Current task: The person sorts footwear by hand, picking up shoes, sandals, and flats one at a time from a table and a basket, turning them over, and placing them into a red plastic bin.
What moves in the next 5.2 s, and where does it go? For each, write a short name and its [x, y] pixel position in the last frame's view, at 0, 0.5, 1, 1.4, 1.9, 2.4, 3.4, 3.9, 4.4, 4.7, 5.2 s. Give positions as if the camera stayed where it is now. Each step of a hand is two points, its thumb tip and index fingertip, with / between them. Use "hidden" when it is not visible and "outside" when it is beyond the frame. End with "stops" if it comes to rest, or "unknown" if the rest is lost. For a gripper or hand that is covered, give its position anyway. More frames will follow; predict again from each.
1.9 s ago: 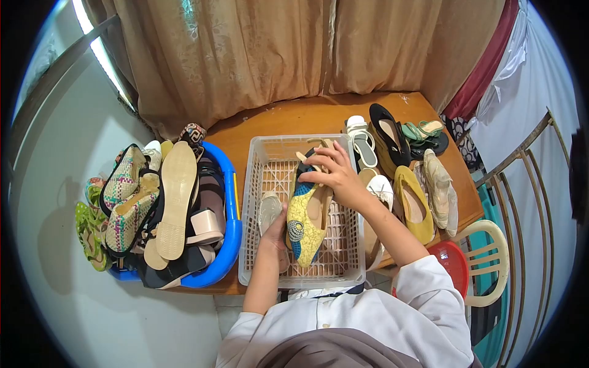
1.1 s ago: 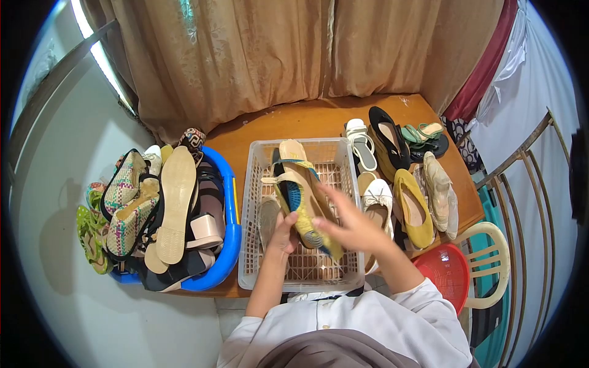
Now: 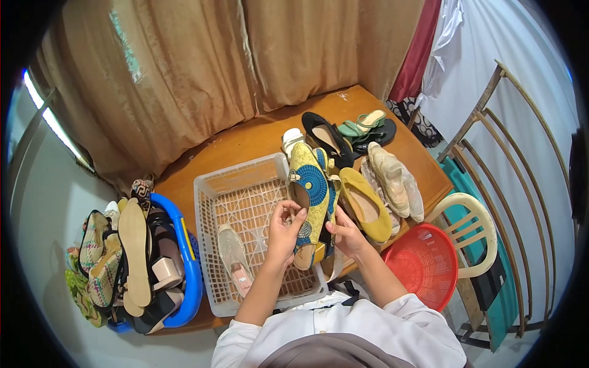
yellow and blue patterned heels: [311, 202] [343, 184] [351, 174] [341, 181] [361, 163] [414, 133] [407, 158] stops
left hand: [305, 212]/[297, 207] [344, 184]/[321, 172] [355, 174]/[335, 169] [347, 172]/[335, 167] [372, 162]/[342, 153] [334, 164]/[330, 162] [324, 176]/[325, 176] [326, 178]/[327, 179] [313, 195]/[312, 195] [315, 221]/[299, 208] [316, 210]/[306, 200]
right hand: [327, 225]/[321, 202] [368, 195]/[356, 183] [375, 186]/[364, 174] [364, 180]/[349, 179] [369, 177]/[362, 168] [417, 126]/[410, 128] [406, 150]/[406, 160] [412, 146]/[412, 148] [422, 145]/[424, 137] [389, 199]/[385, 194] [330, 238]/[349, 214]

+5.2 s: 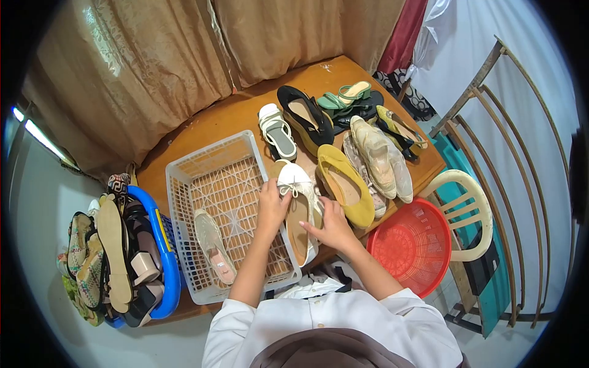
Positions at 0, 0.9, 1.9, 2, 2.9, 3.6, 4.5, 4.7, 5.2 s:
white flats with bows: [300, 212] [303, 195] [406, 225] [423, 236] [437, 255] [403, 254] [402, 256] [405, 255] [414, 253]
left hand: [289, 194]/[278, 183] [283, 197]/[276, 180] [405, 223]/[397, 206] [422, 233]/[418, 215] [436, 256]/[431, 253] [399, 256]/[395, 256] [402, 258]/[393, 255] [403, 260]/[394, 250] [412, 240]/[413, 234]
right hand: [304, 225]/[325, 198] [311, 210]/[320, 187] [425, 246]/[417, 236] [430, 257]/[429, 244] [442, 259]/[437, 257] [405, 255]/[403, 256] [403, 257]/[403, 260] [405, 258]/[409, 262] [426, 252]/[421, 251]

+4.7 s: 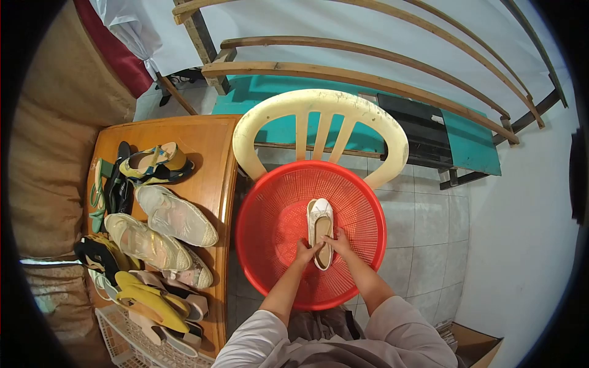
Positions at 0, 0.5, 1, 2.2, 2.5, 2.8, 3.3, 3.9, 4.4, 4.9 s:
beige slide sandals: [168, 335] [168, 335] [168, 335] [162, 330] [164, 327] [162, 333] [152, 344] outside [169, 360] [215, 337]
left hand: [320, 242]/[304, 238] [260, 280]/[257, 270] [160, 351]/[148, 351] [164, 325]/[164, 321] [165, 323]/[163, 319] [163, 328]/[163, 323] [146, 340]/[139, 333] outside/[130, 365] [150, 357]/[156, 341] [184, 330]/[195, 307]
right hand: [321, 236]/[335, 227] [326, 228]/[322, 227] [199, 265]/[197, 258] [158, 352]/[154, 345] [163, 352]/[159, 345] [165, 345]/[162, 338] [162, 346]/[158, 337] [148, 364]/[139, 346] [193, 354]/[179, 325] [247, 332]/[239, 302]

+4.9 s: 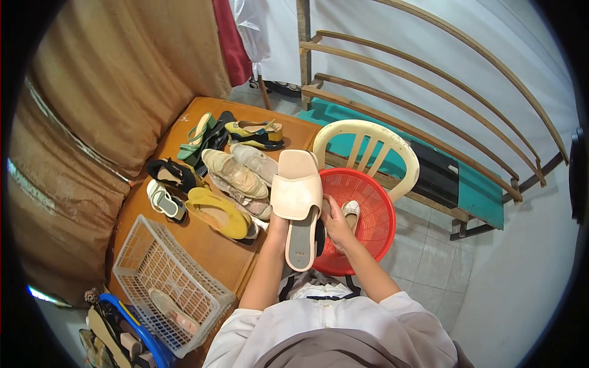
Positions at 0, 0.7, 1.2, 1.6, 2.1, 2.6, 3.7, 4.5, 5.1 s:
beige slide sandals: [298, 206] [323, 209] [326, 220] [325, 220] [327, 221] [324, 220] stops
mustard yellow flats: [219, 213] [219, 213] [219, 213] [219, 213] [219, 213] [219, 213] [218, 213] [222, 209] [248, 202]
left hand: [290, 190]/[297, 185] [318, 198]/[316, 191] [329, 228]/[321, 223] [328, 223]/[321, 222] [329, 227]/[318, 223] [325, 233]/[313, 225] [218, 224]/[221, 228] [214, 214]/[208, 215] [241, 199]/[237, 195]
right hand: [317, 208]/[316, 195] [327, 218]/[327, 207] [331, 223]/[327, 225] [331, 226]/[337, 228] [326, 234]/[329, 229] [324, 236]/[332, 229] [241, 211]/[243, 207] [237, 220]/[236, 212] [263, 218]/[267, 201]

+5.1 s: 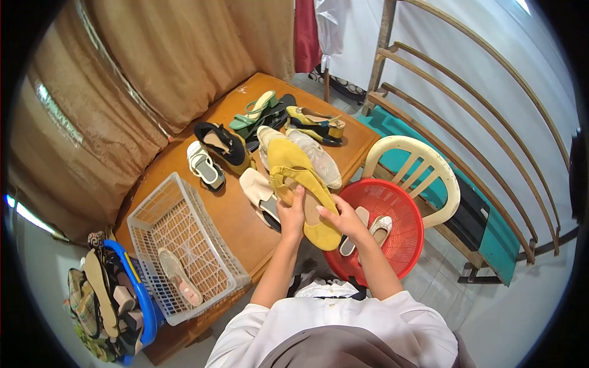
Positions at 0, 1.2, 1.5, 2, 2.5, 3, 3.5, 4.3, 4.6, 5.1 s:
mustard yellow flats: [303, 191] [384, 224] [390, 240] [361, 235] [356, 229] stops
beige slide sandals: [261, 198] [261, 198] [261, 198] [261, 198] [261, 198] [261, 198] [261, 198] [278, 204] [298, 196] [284, 203]
left hand: [301, 186]/[295, 182] [395, 207]/[389, 203] [373, 226]/[370, 229] [362, 237]/[355, 230] [355, 232]/[348, 228] [354, 233]/[345, 227] [280, 202]/[274, 205] [285, 224]/[290, 223] [268, 210]/[267, 210] [269, 208]/[263, 206]
right hand: [316, 212]/[322, 196] [387, 234]/[391, 226] [394, 243]/[394, 241] [364, 235]/[363, 236] [356, 231]/[364, 236] [359, 235]/[369, 235] [352, 219]/[348, 216] [293, 224]/[296, 216] [302, 218]/[302, 210] [292, 221]/[294, 213]

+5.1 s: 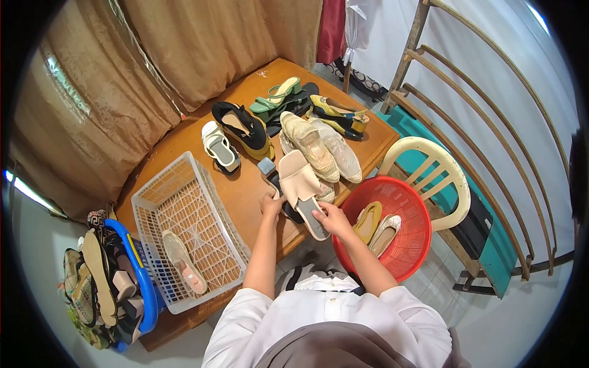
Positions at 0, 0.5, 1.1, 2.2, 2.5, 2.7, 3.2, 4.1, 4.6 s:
beige slide sandals: [300, 192] [291, 192] [289, 190] [369, 221] [398, 236] [398, 243] [388, 235] stops
left hand: [284, 197]/[277, 194] [287, 192]/[282, 191] [286, 191]/[276, 191] [373, 224]/[359, 206] [398, 248]/[385, 233] [395, 249]/[387, 240] [387, 242]/[383, 234] [380, 246]/[374, 236] [374, 239]/[371, 234]
right hand: [313, 212]/[314, 204] [298, 201]/[305, 198] [288, 199]/[301, 185] [374, 227]/[374, 216] [407, 235]/[404, 232] [406, 242]/[403, 241] [393, 234]/[395, 232] [380, 246]/[389, 249] [380, 242]/[389, 243]

